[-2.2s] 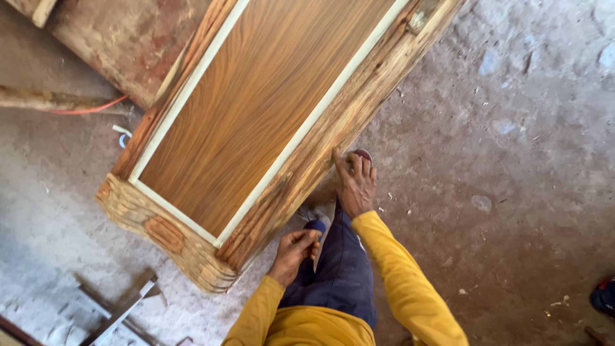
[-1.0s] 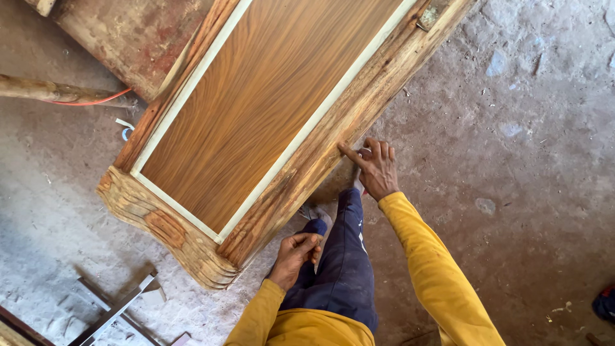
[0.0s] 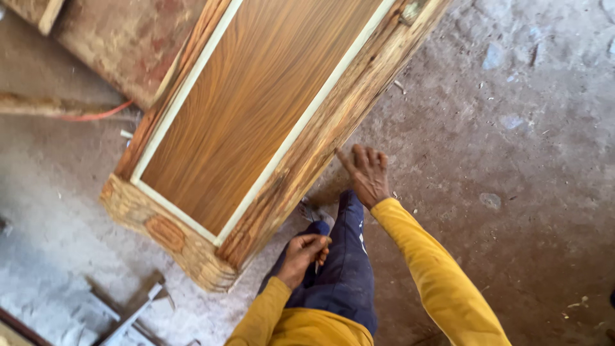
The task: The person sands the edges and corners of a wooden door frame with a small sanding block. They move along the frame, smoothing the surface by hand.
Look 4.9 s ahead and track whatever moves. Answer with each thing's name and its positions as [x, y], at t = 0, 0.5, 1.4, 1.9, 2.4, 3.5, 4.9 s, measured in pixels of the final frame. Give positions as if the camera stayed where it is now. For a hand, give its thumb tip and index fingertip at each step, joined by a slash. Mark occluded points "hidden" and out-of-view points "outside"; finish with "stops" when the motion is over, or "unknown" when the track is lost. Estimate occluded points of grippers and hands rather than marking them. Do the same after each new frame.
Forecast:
small thin flat sanding piece / scraper: [319, 254] [318, 256] [313, 257] [320, 240] [314, 246] [310, 234] [312, 242]
left hand: [322, 238]/[329, 242] [319, 237]/[324, 242] [319, 237]/[324, 244] [306, 220]/[318, 221] [310, 220]/[317, 224] [308, 222]/[314, 224] [311, 226]/[318, 228]
right hand: [362, 168]/[338, 149] [360, 170]/[333, 149] [351, 167]/[325, 148] [330, 208]/[323, 192] [315, 226]/[312, 217] [341, 153]/[344, 154] [359, 168]/[330, 151]

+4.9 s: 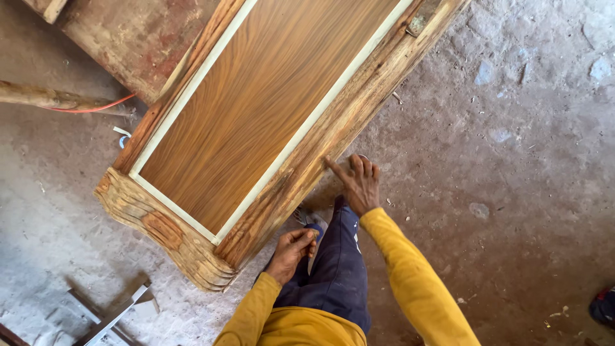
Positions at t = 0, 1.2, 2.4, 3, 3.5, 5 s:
right hand: [356, 176]/[328, 159] [363, 156]/[343, 136] [354, 184]/[340, 154] [347, 175]/[328, 157] [344, 173]/[353, 148] [348, 160]/[337, 138]

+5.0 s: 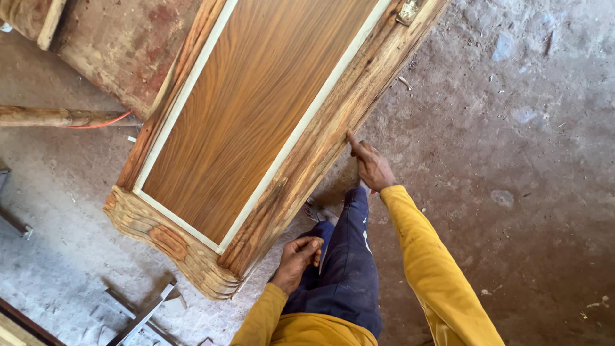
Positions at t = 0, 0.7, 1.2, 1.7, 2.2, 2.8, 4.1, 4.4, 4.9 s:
small thin flat sanding piece / scraper: [321, 256] [323, 255] [324, 252] [318, 291] outside outside hidden hidden hidden
left hand: [318, 241]/[323, 243] [322, 240]/[326, 242] [312, 238]/[320, 241] [304, 268]/[317, 272] [297, 345]/[314, 343] outside outside outside outside
right hand: [362, 154]/[350, 130] [340, 184]/[343, 158] [331, 217]/[323, 201] [305, 284]/[296, 270] outside outside [281, 278]/[282, 260] [265, 288]/[261, 268] [274, 289]/[263, 267]

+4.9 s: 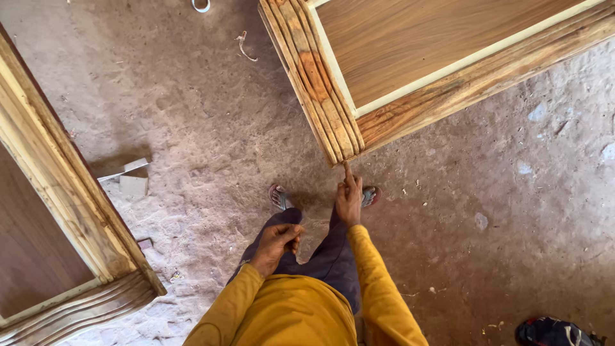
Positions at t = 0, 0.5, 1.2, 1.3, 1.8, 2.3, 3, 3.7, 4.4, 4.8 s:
left hand: [298, 227]/[303, 233] [297, 228]/[301, 234] [282, 232]/[289, 236] [285, 235]/[291, 238] [275, 233]/[283, 236] [273, 230]/[282, 232] [290, 237]/[297, 239] [371, 303]/[368, 309] [425, 321]/[417, 325] [492, 290]/[480, 300]
right hand: [343, 186]/[349, 163] [324, 198]/[323, 175] [356, 198]/[337, 176] [349, 191]/[331, 169] [349, 203]/[335, 170] [348, 217]/[352, 184] [341, 216]/[348, 192] [382, 336]/[382, 319] [435, 345]/[441, 334] [518, 318]/[526, 311]

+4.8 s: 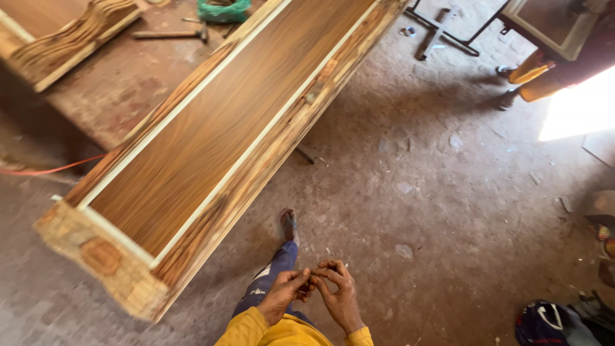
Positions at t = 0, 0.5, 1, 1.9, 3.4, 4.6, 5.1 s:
left hand: [307, 271]/[314, 283] [333, 180]/[347, 188] [349, 126]/[356, 128] [356, 91]/[355, 94] [354, 97]/[358, 101] [307, 101]/[312, 107] [311, 101]/[316, 106]
right hand: [315, 279]/[315, 270] [347, 187]/[350, 174] [362, 115]/[362, 111] [364, 80]/[356, 74] [360, 95]/[358, 94] [326, 97]/[328, 80] [339, 88]/[328, 75]

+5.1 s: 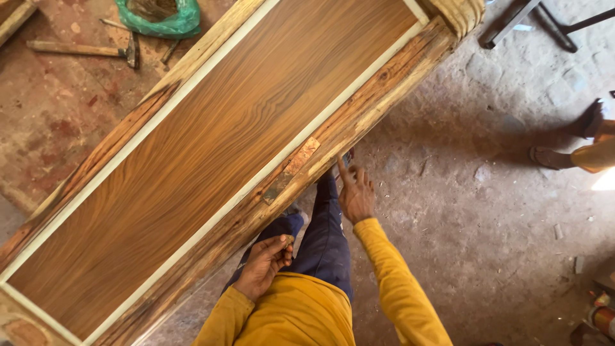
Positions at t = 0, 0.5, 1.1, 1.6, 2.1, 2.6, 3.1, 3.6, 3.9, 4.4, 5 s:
small thin flat sanding piece / scraper: [297, 242] [300, 244] [302, 241] [303, 243] [313, 243] [314, 230] [316, 225] stops
left hand: [284, 238]/[291, 243] [286, 239]/[293, 243] [285, 240]/[293, 243] [299, 224]/[303, 236] [303, 228]/[307, 232] [303, 209]/[307, 216] [304, 209]/[310, 218] [307, 208]/[313, 217] [307, 211]/[312, 218] [312, 214]/[315, 223] [314, 214]/[317, 221]
right hand: [350, 184]/[341, 157] [348, 173]/[337, 150] [331, 184]/[334, 153] [307, 236]/[301, 221] [315, 235]/[311, 221] [343, 177]/[342, 174] [344, 156]/[355, 140] [346, 164]/[356, 145] [340, 177]/[355, 145] [352, 167]/[349, 141] [368, 157]/[356, 134]

